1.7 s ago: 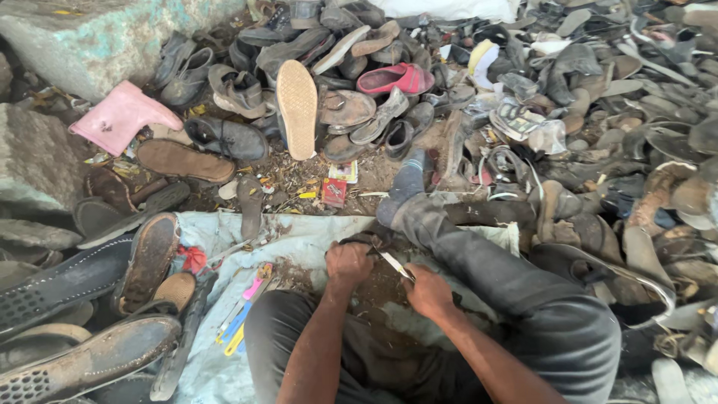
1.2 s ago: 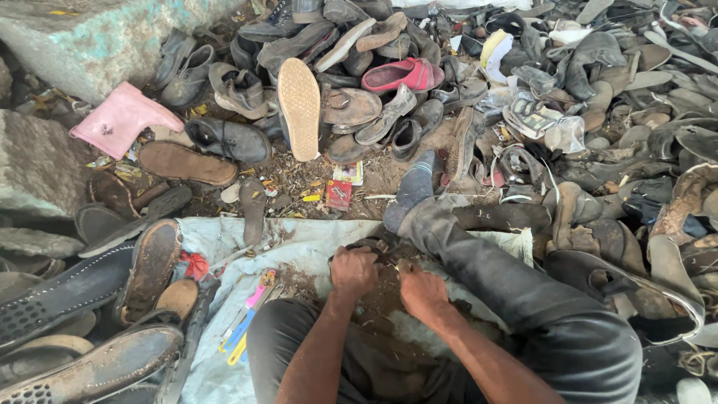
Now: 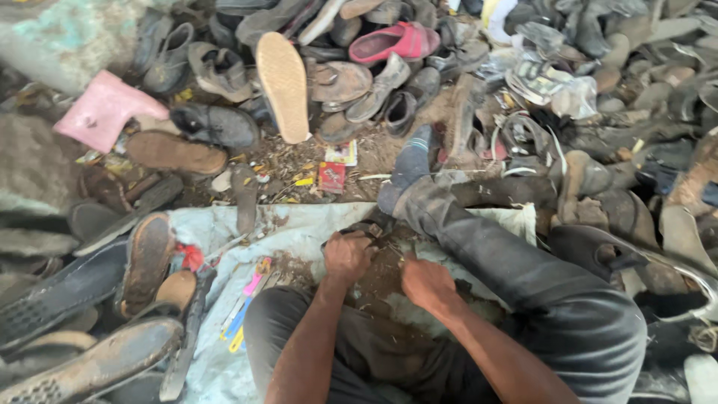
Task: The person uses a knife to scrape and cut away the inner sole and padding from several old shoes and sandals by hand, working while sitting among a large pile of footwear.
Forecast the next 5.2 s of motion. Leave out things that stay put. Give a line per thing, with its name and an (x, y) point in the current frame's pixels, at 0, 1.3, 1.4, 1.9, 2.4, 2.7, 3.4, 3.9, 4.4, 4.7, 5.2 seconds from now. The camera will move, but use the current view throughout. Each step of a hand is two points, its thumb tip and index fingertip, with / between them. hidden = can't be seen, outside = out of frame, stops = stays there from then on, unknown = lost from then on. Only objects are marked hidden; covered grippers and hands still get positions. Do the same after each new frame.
yellow-handled utility knife: (401, 257) (391, 256) (392, 260) (387, 268) (385, 264) (381, 263) (377, 262) (374, 280) (373, 299) (369, 296) (383, 296)
right hand: (411, 277)/(413, 262) (401, 264)/(406, 275) (400, 268)/(408, 282) (396, 275)/(392, 285) (390, 273)/(389, 284) (385, 271)/(383, 282) (380, 264)/(377, 276) (372, 279)/(371, 281) (371, 300)/(366, 309) (365, 294)/(368, 302) (377, 289)/(375, 289)

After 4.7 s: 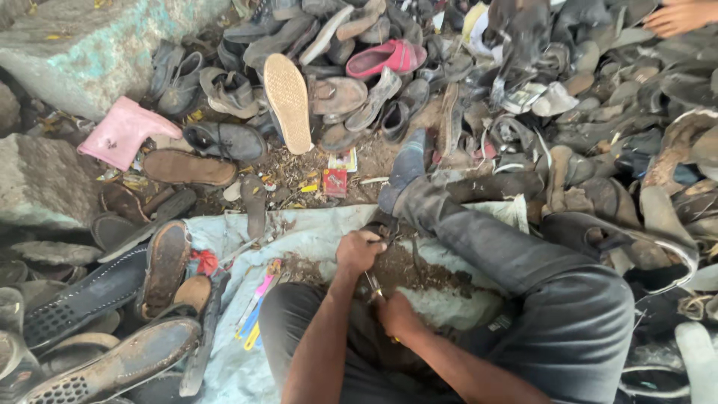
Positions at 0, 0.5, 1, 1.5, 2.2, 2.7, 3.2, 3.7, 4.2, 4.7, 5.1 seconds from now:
yellow-handled utility knife: (376, 291) (389, 290) (401, 272) (402, 267) (403, 264) (401, 256) (401, 271) (406, 273) (402, 265) stops
dark shoe with brown inner sole: (378, 231) (376, 234) (372, 221) (372, 221) (370, 218) (370, 219) (374, 218) (374, 215) (377, 215) (380, 215) (382, 223)
left hand: (384, 246)/(377, 238) (386, 252)/(380, 250) (395, 243)/(388, 241) (395, 237)/(388, 231) (397, 236)/(389, 231) (394, 234)/(385, 238) (396, 234)/(386, 237) (395, 230)/(386, 235) (398, 231)/(391, 237) (391, 225)/(388, 236) (384, 219)/(380, 231)
right hand: (372, 288)/(375, 297) (383, 282)/(381, 283) (395, 268)/(396, 269) (394, 268)/(397, 271) (397, 265)/(403, 272) (395, 252)/(397, 257) (400, 276)/(404, 278) (402, 274)/(401, 275) (400, 269)/(401, 272) stops

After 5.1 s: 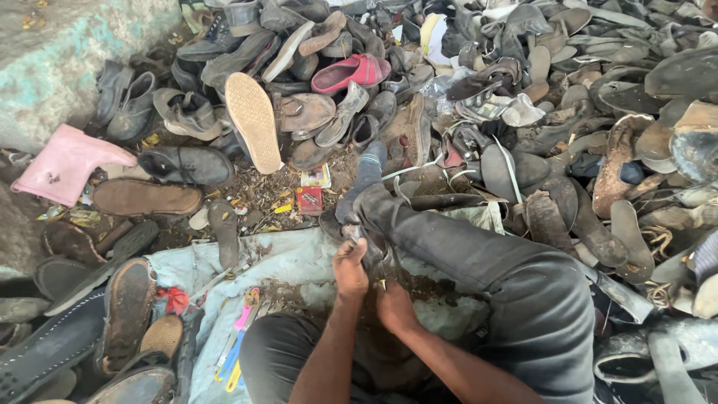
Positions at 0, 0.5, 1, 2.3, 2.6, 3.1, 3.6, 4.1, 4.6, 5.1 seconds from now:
yellow-handled utility knife: (384, 285) (382, 282) (391, 249) (678, 252) (474, 255) (421, 302) (398, 278) (395, 282) (386, 276) (380, 290)
dark shoe with brown inner sole: (361, 242) (363, 243) (350, 245) (355, 235) (350, 240) (335, 248) (334, 251) stops
flat tan sole: hidden hidden hidden (669, 194) (664, 215) stops
left hand: (363, 239)/(360, 251) (356, 241)/(358, 241) (339, 252)/(342, 251) (370, 263)/(374, 256) (388, 253)/(388, 250) (381, 251)/(375, 253) (380, 250)/(375, 248) (380, 253)/(375, 252) (381, 254)/(375, 253) (372, 247)/(365, 248)
right hand: (380, 285)/(383, 287) (375, 278)/(376, 282) (384, 269)/(399, 269) (632, 238)/(652, 251) (469, 289)/(476, 279) (433, 324)/(431, 329) (403, 287)/(396, 283) (399, 288)/(395, 293) (390, 281)/(386, 288) (373, 288)/(367, 286)

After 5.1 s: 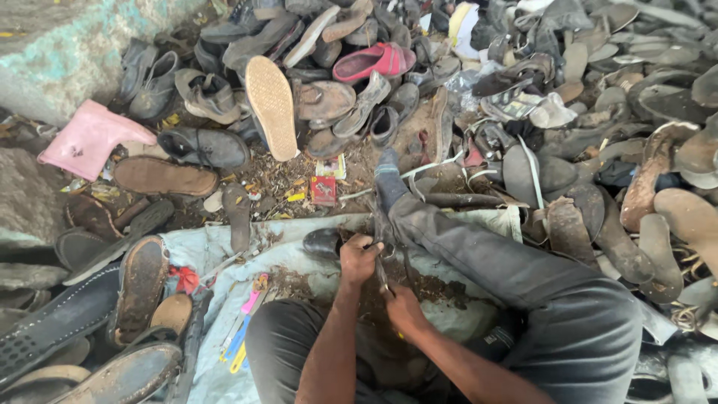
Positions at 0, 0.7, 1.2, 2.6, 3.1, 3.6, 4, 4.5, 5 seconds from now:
yellow-handled utility knife: (387, 287) (380, 296) (410, 304) (395, 303) (389, 318) (403, 299) (392, 281) (389, 311) (387, 331)
dark shoe with brown inner sole: (339, 244) (340, 242) (370, 246) (362, 252) (357, 252) (361, 247) (359, 253) (358, 256) (367, 266)
left hand: (382, 244)/(375, 243) (368, 260)/(366, 248) (394, 256)/(385, 256) (383, 257)/(376, 256) (385, 264)/(371, 254) (388, 253)/(378, 243) (389, 253)/(378, 249) (378, 249)/(373, 250) (365, 246)/(361, 243)
right hand: (380, 285)/(374, 282) (383, 309)/(382, 314) (403, 304)/(407, 309) (389, 301)/(387, 295) (388, 321)/(388, 319) (406, 311)/(405, 306) (388, 280)/(390, 279) (392, 319)/(389, 313) (385, 333)/(386, 330)

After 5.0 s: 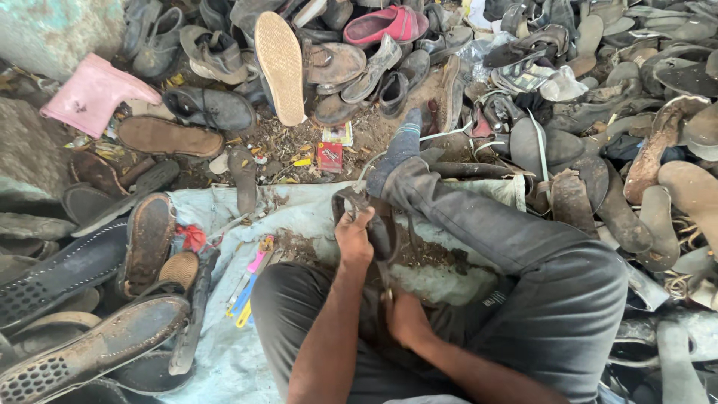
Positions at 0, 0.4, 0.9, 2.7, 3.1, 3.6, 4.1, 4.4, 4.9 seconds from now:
yellow-handled utility knife: (388, 292) (393, 282) (406, 243) (427, 236) (422, 228) (417, 229) (453, 114) (456, 86) (375, 223)
dark shoe with brown inner sole: (372, 227) (385, 226) (389, 228) (389, 228) (390, 223) (245, 263) hidden hidden hidden
dark leather shoe upper: (350, 205) (354, 212) (346, 218) (638, 95) hidden hidden hidden hidden hidden
dusty grey-brown leather shoe: (451, 95) (451, 95) (451, 95) (451, 95) (451, 95) (451, 95) (451, 95) (453, 99) (365, 227)
left hand: (371, 208)/(367, 205) (368, 210)/(366, 205) (364, 224)/(344, 217) (550, 238)/(546, 202) (385, 228)/(383, 233) (259, 287)/(243, 266) (350, 214)/(350, 208) (359, 212)/(349, 211) (312, 205)/(311, 203)
right hand: (386, 293)/(388, 291) (387, 279)/(391, 280) (405, 262)/(411, 243) (435, 256)/(437, 241) (428, 249)/(432, 233) (425, 252)/(427, 236) (436, 138)/(450, 138) (440, 104)/(454, 101) (405, 228)/(397, 218)

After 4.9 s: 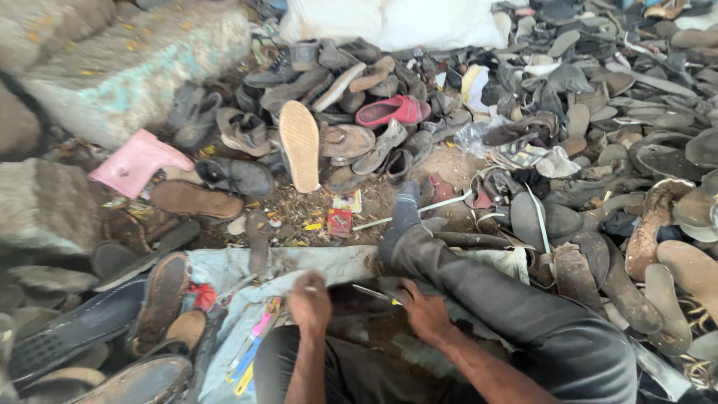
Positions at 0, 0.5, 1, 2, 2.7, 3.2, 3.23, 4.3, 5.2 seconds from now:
yellow-handled utility knife: (379, 295) (428, 310) (409, 339) (384, 299) (391, 324) (379, 318) (378, 314) (367, 348) (406, 330)
dusty grey-brown leather shoe: (370, 297) (377, 289) (383, 282) (377, 291) (377, 287) (375, 288) (376, 287) (383, 289) (392, 285)
left hand: (319, 275)/(318, 273) (372, 309)/(365, 303) (379, 306)/(359, 265) (376, 304)/(373, 304) (373, 300)/(370, 298) (371, 298)/(368, 297) (372, 298)/(368, 296) (370, 298)/(366, 292) (404, 312)/(400, 310)
right hand: (410, 301)/(401, 291) (435, 337)/(438, 336) (420, 358)/(426, 352) (400, 333)/(395, 305) (394, 341)/(394, 328) (383, 333)/(379, 328) (381, 331)/(377, 326) (367, 364)/(368, 362) (399, 329)/(399, 320)

